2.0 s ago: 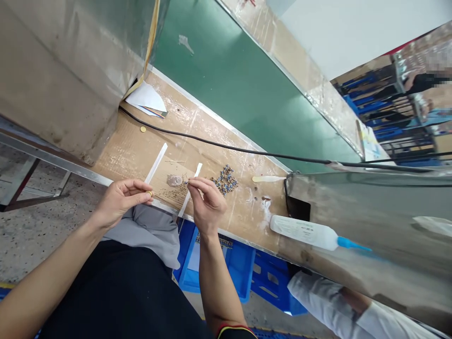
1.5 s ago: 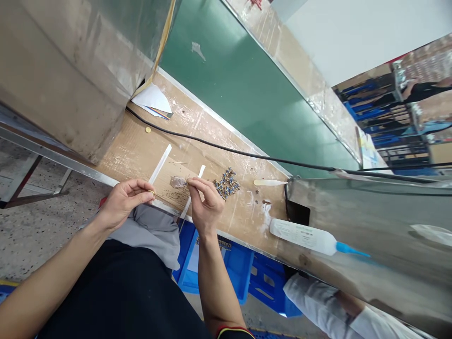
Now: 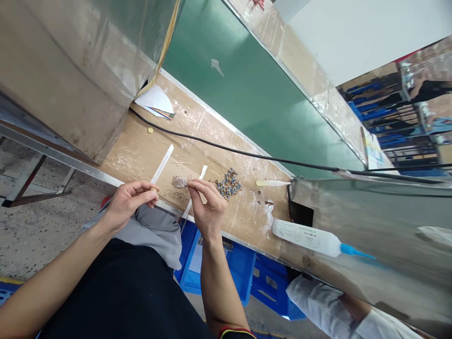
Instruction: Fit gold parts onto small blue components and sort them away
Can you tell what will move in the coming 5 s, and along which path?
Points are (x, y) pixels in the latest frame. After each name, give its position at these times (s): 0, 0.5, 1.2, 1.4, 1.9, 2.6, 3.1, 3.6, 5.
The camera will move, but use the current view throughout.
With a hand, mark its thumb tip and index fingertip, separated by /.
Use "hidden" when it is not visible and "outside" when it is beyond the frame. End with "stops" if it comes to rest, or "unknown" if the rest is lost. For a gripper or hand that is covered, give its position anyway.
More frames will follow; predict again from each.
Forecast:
small gold disc: (154, 190) (154, 190) (155, 190) (155, 190) (156, 191) (170, 208) (170, 210) (172, 214) (181, 213)
small blue and gold component: (186, 184) (190, 183) (190, 183) (190, 183) (190, 188) (176, 210) (176, 210) (176, 212) (180, 217)
left hand: (159, 192)/(159, 192) (159, 192)/(159, 191) (160, 192)/(160, 187) (160, 192)/(161, 187) (162, 196)/(162, 188) (171, 214)/(178, 202) (172, 215)/(179, 204) (171, 218)/(183, 207) (176, 214)/(182, 214)
right hand: (192, 187)/(186, 184) (196, 185)/(191, 182) (197, 187)/(192, 184) (196, 187)/(191, 184) (197, 190)/(192, 188) (182, 213)/(182, 211) (183, 214)/(181, 213) (182, 220)/(177, 217) (180, 231)/(183, 231)

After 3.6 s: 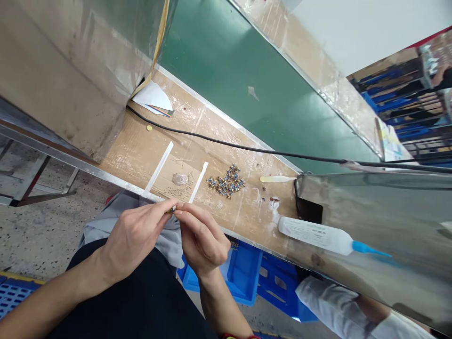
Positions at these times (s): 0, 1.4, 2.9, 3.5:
small gold disc: (171, 210) (179, 209) (213, 234) hidden
small blue and gold component: (174, 208) (178, 213) (212, 232) hidden
left hand: (169, 214)/(182, 203) (174, 210)/(180, 210) (204, 237)/(200, 230) (192, 235)/(186, 224)
right hand: (181, 217)/(174, 213) (179, 227)/(180, 227) (217, 236)/(217, 231) (236, 241)/(237, 243)

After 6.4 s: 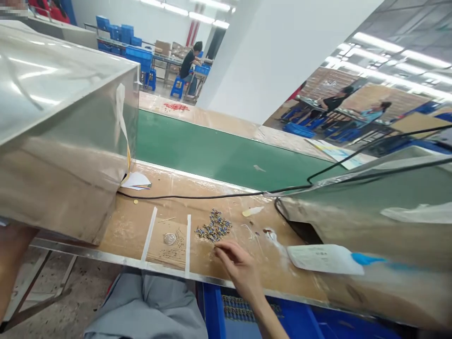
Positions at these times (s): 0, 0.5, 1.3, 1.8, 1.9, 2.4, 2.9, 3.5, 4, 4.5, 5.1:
small blue and gold component: hidden hidden (175, 238) (174, 238) (175, 239) (175, 239) (177, 238) (184, 240) (179, 237) (180, 237) (176, 241)
right hand: (218, 248)/(215, 248) (206, 250)/(201, 249) (182, 240)/(175, 239) (182, 240)/(174, 239) (182, 241)/(174, 240) (182, 241)/(174, 240) (184, 241)/(177, 241) (191, 241)/(183, 240) (185, 240)/(179, 238) (187, 240)/(180, 238) (184, 243)/(177, 242)

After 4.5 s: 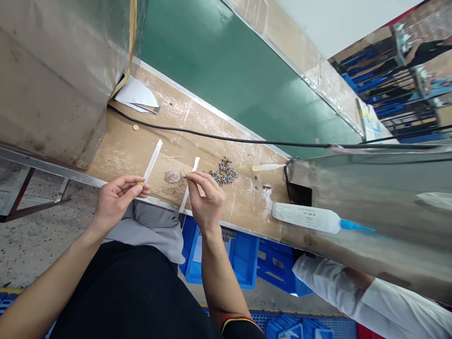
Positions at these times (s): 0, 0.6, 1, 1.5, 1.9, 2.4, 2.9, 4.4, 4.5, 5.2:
small gold disc: (141, 184) (141, 183) (142, 186) (159, 198) (165, 202) (166, 204) (165, 205) hidden hidden (176, 212)
small blue and gold component: (184, 175) (178, 178) (180, 178) (187, 195) (181, 201) (171, 204) (170, 206) (171, 217) (170, 217) (176, 222)
left hand: (145, 184)/(145, 180) (145, 184)/(145, 181) (145, 187)/(145, 185) (165, 201)/(165, 191) (170, 207)/(171, 196) (169, 208)/(173, 196) (166, 209)/(173, 197) (165, 214)/(175, 213) (165, 215)/(175, 214) (170, 214)/(178, 215)
right hand: (190, 179)/(183, 176) (187, 182)/(179, 180) (190, 182)/(181, 179) (192, 194)/(191, 192) (188, 204)/(187, 202) (178, 209)/(175, 206) (178, 211)/(173, 208) (171, 231)/(169, 232) (172, 231)/(167, 232) (180, 214)/(178, 212)

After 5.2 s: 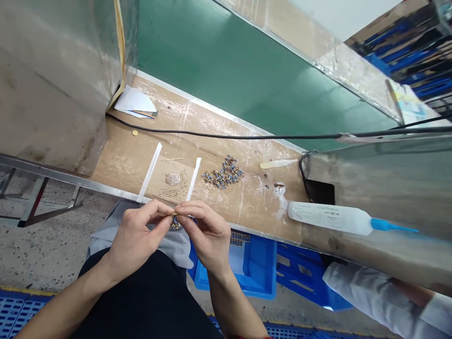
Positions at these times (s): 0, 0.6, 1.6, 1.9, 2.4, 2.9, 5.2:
left hand: (170, 216)/(177, 218) (175, 220)/(180, 225) (193, 234)/(187, 227) (183, 233)/(178, 226) (183, 233)/(177, 227) (184, 231)/(179, 229) unknown
right hand: (179, 216)/(176, 214) (185, 219)/(184, 219) (260, 235)/(254, 235) (251, 235)/(253, 237) (247, 234)/(250, 235) (282, 247)/(271, 243) (191, 182)/(188, 180)

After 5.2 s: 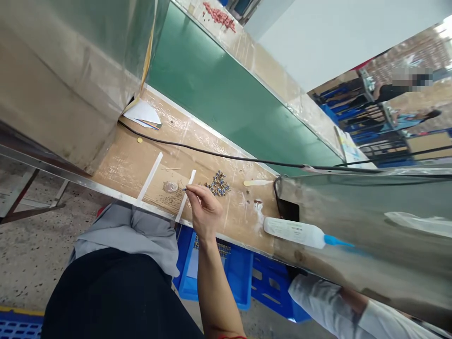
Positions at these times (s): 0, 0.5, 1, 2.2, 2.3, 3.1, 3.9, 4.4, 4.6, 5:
small gold disc: hidden hidden (85, 209) (145, 194) (145, 194) (146, 195) (149, 204) stops
right hand: (189, 190)/(187, 188) (184, 188)/(178, 186) (182, 192)/(175, 188) (183, 192)/(176, 190) (183, 193)/(176, 191) (188, 189)/(181, 187) (186, 192)/(182, 189) (183, 193)/(177, 190) stops

